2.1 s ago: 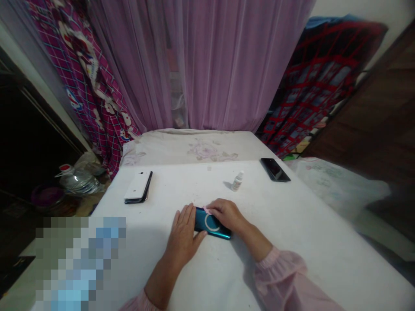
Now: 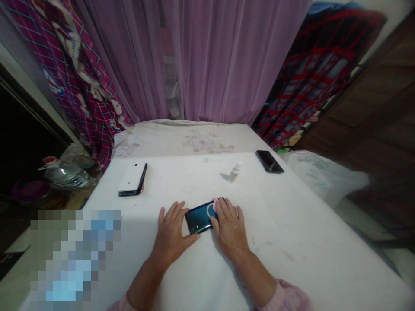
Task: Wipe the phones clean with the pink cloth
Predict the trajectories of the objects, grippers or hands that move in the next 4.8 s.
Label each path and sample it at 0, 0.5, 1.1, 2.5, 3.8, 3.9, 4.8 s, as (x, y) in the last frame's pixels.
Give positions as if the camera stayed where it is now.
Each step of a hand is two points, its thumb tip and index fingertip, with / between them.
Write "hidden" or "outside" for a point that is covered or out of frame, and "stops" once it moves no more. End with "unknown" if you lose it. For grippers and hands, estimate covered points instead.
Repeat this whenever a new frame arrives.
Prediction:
teal phone with white ring: (205, 217) (206, 216) (206, 215) (208, 211) (211, 210) stops
small pink cloth: (216, 205) (221, 203) (222, 200) (213, 199) (220, 199) (210, 204) (225, 197)
right hand: (214, 216)/(213, 200) (220, 214)/(220, 198) (220, 214)/(222, 197) (210, 212)/(210, 197) (218, 213)/(216, 199) (209, 219)/(206, 204) (222, 211)/(223, 197)

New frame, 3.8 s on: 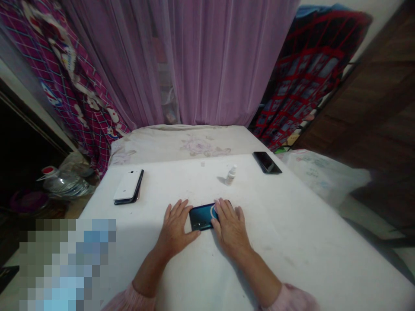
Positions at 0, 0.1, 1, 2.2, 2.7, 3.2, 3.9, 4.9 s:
small pink cloth: (217, 204) (207, 209) (222, 202) (226, 205) (215, 203) (221, 199) (217, 200) (213, 201)
right hand: (215, 219)/(214, 204) (207, 226)/(204, 210) (220, 217)/(221, 201) (225, 218)/(224, 204) (212, 216)/(212, 202) (220, 205)/(220, 196) (215, 208)/(214, 200) (211, 211)/(209, 201)

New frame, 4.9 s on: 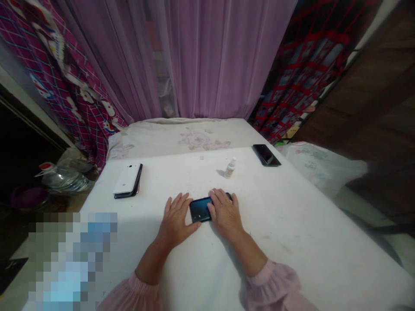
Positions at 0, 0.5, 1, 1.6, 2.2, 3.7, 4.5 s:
teal phone with white ring: (207, 208) (213, 204) (214, 204) (208, 208) (210, 207) (210, 207) (206, 217)
small pink cloth: (212, 194) (205, 197) (204, 200) (210, 198) (226, 200) (212, 219) (231, 203)
left hand: (195, 221)/(193, 201) (194, 220)/(192, 200) (192, 220)/(192, 201) (195, 220)/(192, 201) (195, 221)/(192, 201) (188, 207)/(186, 200) (213, 231)/(196, 203)
right hand: (210, 203)/(208, 193) (201, 212)/(202, 196) (199, 219)/(200, 201) (207, 214)/(207, 198) (223, 216)/(223, 200) (216, 235)/(209, 219) (231, 209)/(227, 196)

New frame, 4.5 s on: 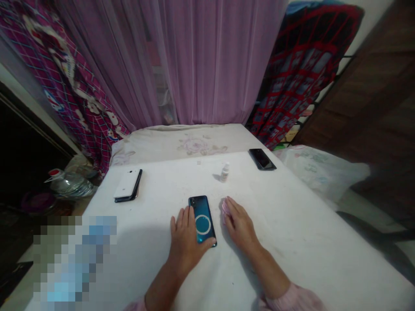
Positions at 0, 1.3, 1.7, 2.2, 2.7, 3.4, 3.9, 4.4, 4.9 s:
teal phone with white ring: (202, 220) (197, 210) (198, 211) stops
small pink cloth: (225, 206) (199, 202) (212, 188) (196, 196) (188, 200) (197, 196) (216, 192) (215, 192) (217, 196)
left hand: (208, 234)/(192, 206) (188, 224)/(186, 204) (189, 226)/(187, 205) (185, 224)/(180, 201) (185, 222)/(183, 205) (188, 220)/(183, 203) stops
right hand: (225, 213)/(222, 199) (195, 225)/(192, 206) (207, 205)/(204, 192) (187, 215)/(184, 201) (185, 215)/(181, 204) (189, 213)/(187, 201) (211, 203)/(209, 194) (209, 200)/(208, 192) (219, 203)/(217, 201)

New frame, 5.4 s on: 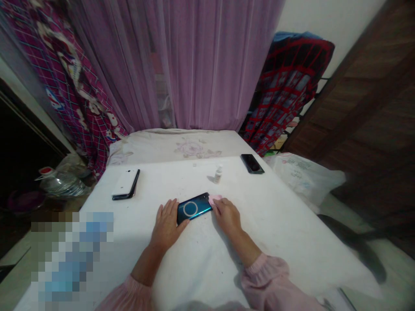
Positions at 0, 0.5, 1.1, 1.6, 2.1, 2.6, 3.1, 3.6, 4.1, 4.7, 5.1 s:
small pink cloth: (214, 199) (197, 210) (213, 201) (196, 191) (209, 193) (217, 204) (214, 196) (219, 203) (218, 195) (195, 201) (219, 192)
right hand: (213, 203)/(212, 204) (194, 218)/(191, 218) (214, 206)/(209, 206) (195, 195)/(192, 197) (213, 196)/(208, 196) (217, 209)/(212, 208) (214, 200)/(209, 199) (220, 206)/(216, 203) (218, 201)/(213, 196) (190, 213)/(183, 207) (220, 199)/(212, 193)

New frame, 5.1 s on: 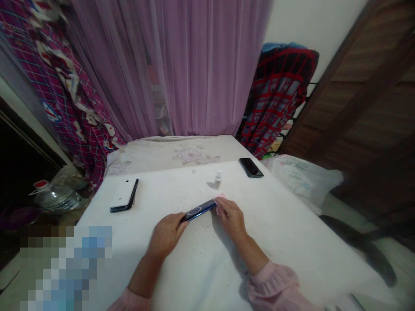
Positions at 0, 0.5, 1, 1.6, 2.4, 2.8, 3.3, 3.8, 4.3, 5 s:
teal phone with white ring: (200, 210) (198, 210) (199, 207) (199, 210) (199, 215) (199, 218) (196, 219) (195, 221) (194, 220) (198, 219)
small pink cloth: (220, 199) (209, 201) (190, 208) (222, 209) (224, 209) (220, 204) (211, 207) (202, 211) (207, 193) (196, 199)
left hand: (185, 221)/(186, 215) (185, 220)/(186, 215) (180, 220)/(183, 220) (183, 223)/(185, 216) (182, 235)/(184, 220) (195, 229)/(187, 210) (181, 221)/(188, 207) (194, 228)/(186, 211) (189, 224)/(194, 207) (200, 226)/(193, 207)
right hand: (221, 206)/(213, 200) (205, 210)/(197, 205) (183, 221)/(175, 216) (223, 206)/(217, 201) (227, 204)/(223, 200) (218, 208)/(212, 204) (213, 216)/(205, 217) (203, 215)/(196, 213) (210, 193)/(206, 192) (199, 199)/(194, 198)

